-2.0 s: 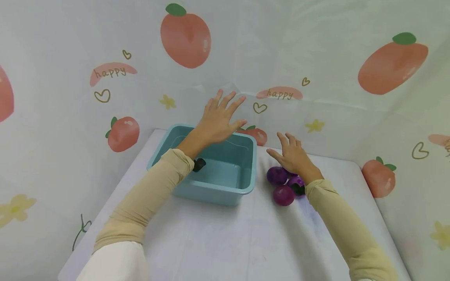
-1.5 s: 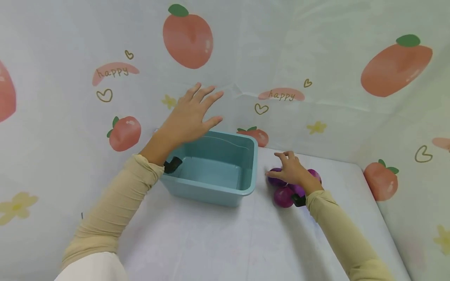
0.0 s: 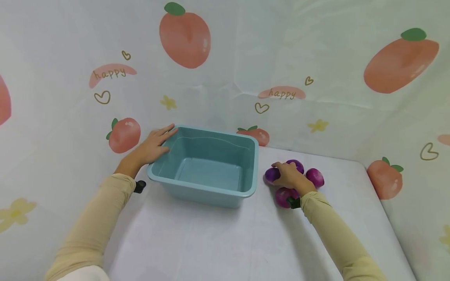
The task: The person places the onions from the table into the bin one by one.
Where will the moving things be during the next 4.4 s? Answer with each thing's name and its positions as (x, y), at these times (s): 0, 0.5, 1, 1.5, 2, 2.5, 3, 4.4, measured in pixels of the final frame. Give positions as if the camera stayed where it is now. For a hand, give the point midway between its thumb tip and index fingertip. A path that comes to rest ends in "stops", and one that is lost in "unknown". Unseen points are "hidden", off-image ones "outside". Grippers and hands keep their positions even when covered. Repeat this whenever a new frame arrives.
dark purple onion: (273, 176) (270, 173) (272, 158) (265, 143) (238, 137) (212, 140) (193, 148) (184, 176)
right hand: (271, 175) (268, 173) (269, 158) (262, 143) (235, 137) (208, 140) (189, 147) (180, 171)

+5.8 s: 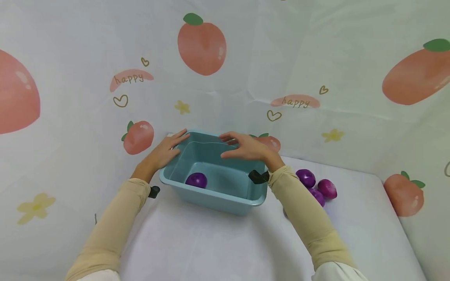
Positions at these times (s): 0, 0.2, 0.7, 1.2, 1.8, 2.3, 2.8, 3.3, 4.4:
magenta onion: (295, 207) (295, 207) (295, 207) (295, 207) (295, 207) (291, 210) (289, 204) (295, 173) (236, 139)
right hand: (218, 147) (236, 143) (277, 158) (297, 184) (287, 198) (281, 209) (280, 205) (287, 172) (227, 138)

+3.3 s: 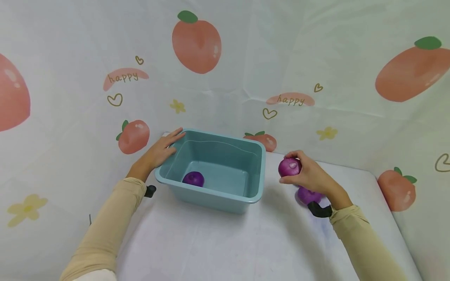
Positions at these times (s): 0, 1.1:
magenta onion: (290, 169) (231, 137)
right hand: (282, 170) (223, 137)

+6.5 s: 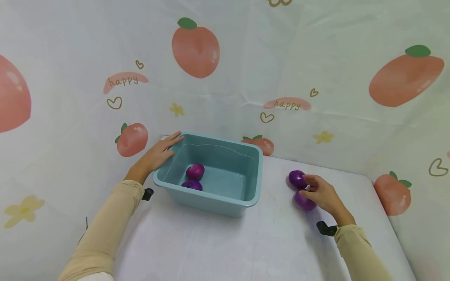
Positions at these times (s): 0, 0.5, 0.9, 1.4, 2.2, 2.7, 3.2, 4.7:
light purple onion: (305, 200) (303, 200) (302, 201) (303, 201) (294, 187) (284, 163) (264, 144) (202, 149)
right hand: (301, 186) (297, 193) (293, 199) (295, 203) (288, 184) (276, 162) (255, 142) (194, 149)

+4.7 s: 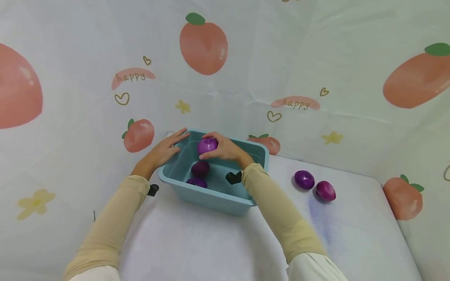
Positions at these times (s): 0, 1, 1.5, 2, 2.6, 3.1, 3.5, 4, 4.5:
light purple onion: (207, 148) (212, 179) (213, 183) (214, 182) (215, 187) stops
right hand: (199, 147) (209, 181) (208, 182) (211, 181) (209, 179) (207, 157) (228, 142) (269, 138) (290, 158)

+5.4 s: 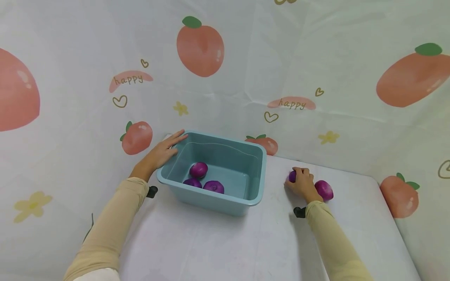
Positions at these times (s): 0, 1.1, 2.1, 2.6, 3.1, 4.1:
dark purple onion: (296, 177) (284, 159) (251, 134) (221, 133) (204, 142) (214, 166)
right hand: (290, 176) (279, 156) (242, 134) (214, 130) (197, 140) (207, 164)

